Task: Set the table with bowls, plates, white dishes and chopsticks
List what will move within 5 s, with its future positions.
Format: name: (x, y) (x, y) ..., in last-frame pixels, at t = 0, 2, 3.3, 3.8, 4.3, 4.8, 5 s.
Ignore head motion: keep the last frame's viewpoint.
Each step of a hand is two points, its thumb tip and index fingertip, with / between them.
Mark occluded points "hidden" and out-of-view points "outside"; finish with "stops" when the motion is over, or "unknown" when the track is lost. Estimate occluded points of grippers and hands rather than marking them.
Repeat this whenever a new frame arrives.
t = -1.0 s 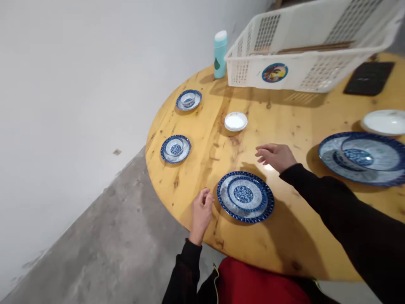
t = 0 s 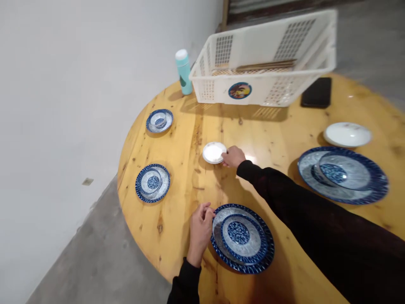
small white dish: (215, 153) (290, 215) (288, 213) (290, 215) (287, 220) stops
left hand: (211, 208)/(212, 205) (207, 240)/(207, 231) (208, 248)/(206, 239) (211, 249)/(211, 242) (213, 257)/(215, 249) (209, 258)/(211, 249) (186, 254)/(191, 246)
right hand: (224, 156)/(223, 162) (304, 222)/(304, 216) (297, 220)/(294, 217) (302, 222)/(298, 216) unknown

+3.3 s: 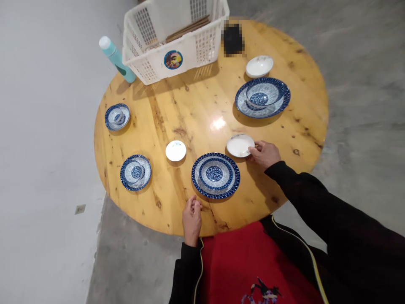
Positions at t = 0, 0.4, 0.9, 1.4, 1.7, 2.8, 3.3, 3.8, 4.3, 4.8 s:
small white dish: (176, 151) (176, 151) (176, 151) (176, 151) (176, 151) (177, 156) (166, 186) (161, 199) (164, 198) (168, 187)
left hand: (198, 201)/(197, 197) (201, 201)/(200, 197) (205, 206)/(205, 200) (203, 209)/(203, 202) (186, 216)/(188, 209) (146, 221)/(150, 215) (160, 205)/(163, 199) (160, 200)/(165, 197) (166, 197)/(169, 196) (166, 188)/(171, 184)

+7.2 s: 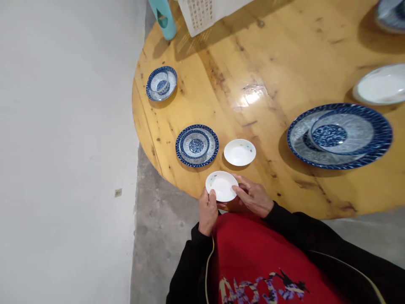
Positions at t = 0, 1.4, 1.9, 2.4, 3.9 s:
small white dish: (221, 186) (156, 170) (161, 140) (170, 118) (172, 115)
left hand: (215, 187)/(218, 188) (150, 172)/(154, 174) (153, 141)/(153, 146) (163, 117)/(161, 121) (166, 114)/(166, 118)

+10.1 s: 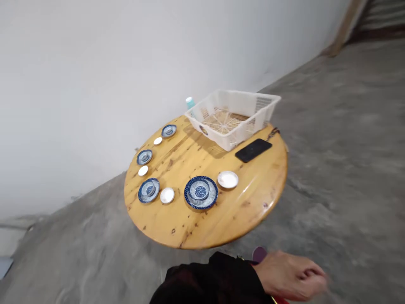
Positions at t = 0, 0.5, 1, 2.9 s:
bundle of wooden chopsticks: (237, 116) (237, 116) (237, 116) (249, 118)
left hand: (320, 286)/(325, 284) (335, 228)/(336, 226) (313, 195)/(316, 196) (243, 172)/(246, 186)

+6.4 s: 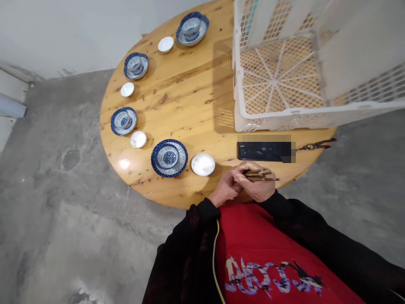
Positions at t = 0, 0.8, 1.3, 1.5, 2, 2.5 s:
bundle of wooden chopsticks: (253, 176) (253, 176) (254, 172) (250, 167) (246, 165) (245, 166)
left hand: (248, 183)/(255, 174) (258, 184)/(251, 183) (257, 174)/(252, 175) (259, 170)/(254, 171) (258, 170)/(249, 174) (255, 171)/(247, 176)
right hand: (231, 171)/(236, 178) (229, 170)/(234, 179) (230, 166)/(237, 174) (231, 171)/(236, 164) (250, 166)/(257, 163) (253, 164)/(258, 167)

